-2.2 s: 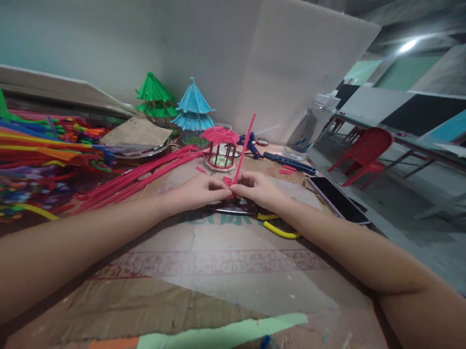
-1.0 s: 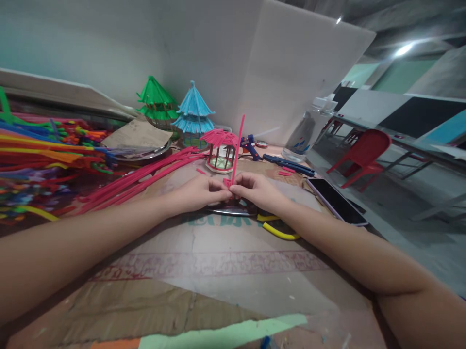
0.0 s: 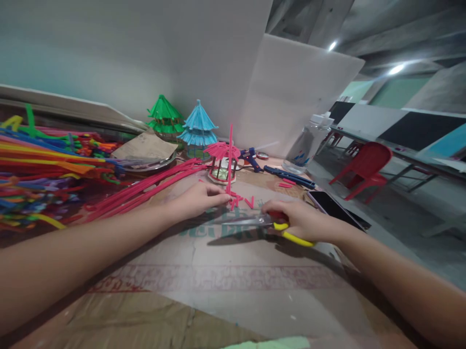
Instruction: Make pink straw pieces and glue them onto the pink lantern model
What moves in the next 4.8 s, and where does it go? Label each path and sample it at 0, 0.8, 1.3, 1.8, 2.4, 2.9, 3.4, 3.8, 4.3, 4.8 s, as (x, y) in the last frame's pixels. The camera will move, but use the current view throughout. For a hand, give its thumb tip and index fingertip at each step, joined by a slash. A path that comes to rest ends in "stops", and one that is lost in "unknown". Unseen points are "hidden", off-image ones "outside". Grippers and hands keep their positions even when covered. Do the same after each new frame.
scissors with yellow and red handles: (271, 224) (283, 205) (278, 210) stops
long pink straw: (230, 160) (238, 163) (245, 161) stops
left hand: (233, 198)/(228, 207) (234, 205)/(230, 213) (235, 209)/(231, 216) stops
right hand: (270, 231)/(261, 217) (280, 216)/(273, 207) (276, 225)/(268, 213) stops

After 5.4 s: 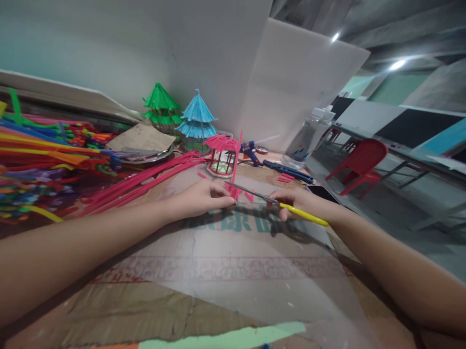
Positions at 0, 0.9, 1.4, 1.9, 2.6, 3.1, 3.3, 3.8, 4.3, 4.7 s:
scissors with yellow and red handles: (277, 204) (265, 221) stops
long pink straw: (237, 160) (247, 189) (239, 190) (249, 167) (254, 168) (245, 166) (246, 165) (244, 166) stops
left hand: (236, 202)/(231, 210) (222, 186)/(227, 182) (229, 183)/(230, 172) (234, 191)/(234, 195) (236, 196)/(234, 202) (236, 198)/(233, 205) (236, 198)/(233, 205) (236, 199)/(233, 201) (234, 201)/(232, 207) (236, 196)/(233, 204)
right hand: (275, 219)/(270, 210) (271, 220)/(256, 208) (247, 187)/(244, 190) (242, 179)/(245, 172) (239, 181)/(245, 183) (233, 186)/(237, 189) (233, 187)/(237, 190) stops

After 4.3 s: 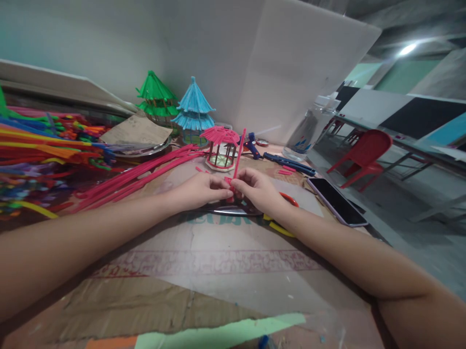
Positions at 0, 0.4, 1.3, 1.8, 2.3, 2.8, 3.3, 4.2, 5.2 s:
left hand: (234, 194)/(232, 201) (235, 189)/(232, 197) (235, 193)/(232, 198) (236, 192)/(233, 199) (237, 191)/(233, 198) (236, 191)/(232, 199) (237, 189)/(232, 197) (233, 186)/(227, 191) (230, 194)/(229, 199)
right hand: (231, 181)/(235, 184) (229, 181)/(234, 184) (230, 182)/(234, 184) (229, 182)/(233, 185) (230, 181)/(235, 185) (229, 182)/(234, 185) (229, 182)/(233, 184) (227, 192)/(229, 182) (230, 191)/(232, 193)

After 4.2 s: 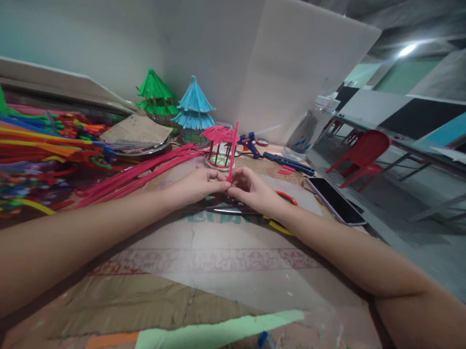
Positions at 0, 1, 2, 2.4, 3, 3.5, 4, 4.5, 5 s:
scissors with yellow and red handles: (261, 215) (261, 215) (261, 215) (261, 215) (264, 212) (264, 213) (297, 183) (280, 196) (280, 198)
long pink straw: (234, 152) (241, 164) (247, 156) (247, 156) (238, 157) (236, 150) (236, 152) (244, 155) (247, 155)
left hand: (233, 185)/(227, 190) (230, 193)/(229, 198) (233, 190)/(231, 198) (234, 192)/(234, 199) (236, 190)/(232, 197) (234, 186)/(229, 192) (233, 184)/(228, 191) (236, 191)/(232, 195) (237, 193)/(237, 196)
right hand: (227, 191)/(230, 181) (230, 190)/(232, 192) (231, 185)/(235, 189) (231, 184)/(235, 187) (261, 198)/(255, 195) (279, 218)/(255, 205) (290, 194)/(281, 180) (275, 210)/(269, 193) (277, 211)/(271, 200)

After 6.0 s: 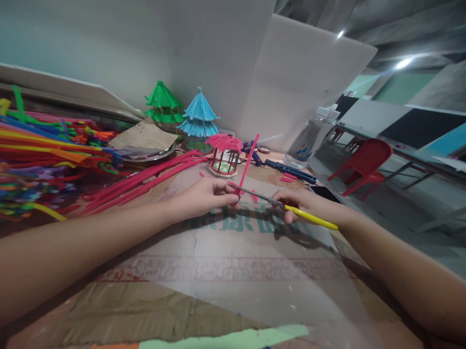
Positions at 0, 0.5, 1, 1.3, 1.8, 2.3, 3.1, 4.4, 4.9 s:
scissors with yellow and red handles: (282, 206) (286, 202) (266, 220) stops
long pink straw: (248, 164) (241, 176) (241, 176) (241, 176) (236, 176) (236, 181) (243, 172) (247, 176) (239, 182)
left hand: (241, 199)/(239, 203) (236, 193)/(233, 199) (230, 182)/(231, 180) (234, 182)/(231, 185) (231, 183)/(231, 185) (230, 184)/(232, 186) (237, 192)/(235, 199) (237, 194)/(237, 199) (235, 200)/(233, 205)
right hand: (280, 221)/(278, 212) (280, 219)/(275, 208) (277, 228)/(255, 210) (263, 196)/(255, 195) (244, 179)/(243, 179) (245, 180)/(245, 179) (240, 184)/(242, 174) (234, 186)/(237, 188) (234, 196)/(232, 198)

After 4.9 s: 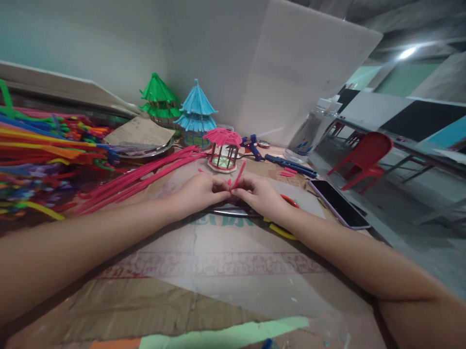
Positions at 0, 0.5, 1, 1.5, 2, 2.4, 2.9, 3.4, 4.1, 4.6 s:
long pink straw: (239, 176) (241, 176) (241, 175) (241, 175) (239, 174) (244, 171) (245, 177) (238, 176) (230, 167) (234, 169)
right hand: (234, 191)/(232, 193) (233, 190)/(231, 194) (232, 192)/(230, 194) (232, 194)/(232, 194) (231, 194)/(233, 197) (234, 181)/(239, 172) (306, 124)/(300, 141) (286, 146)/(285, 150) (237, 182)/(236, 189) (237, 184)/(234, 183)

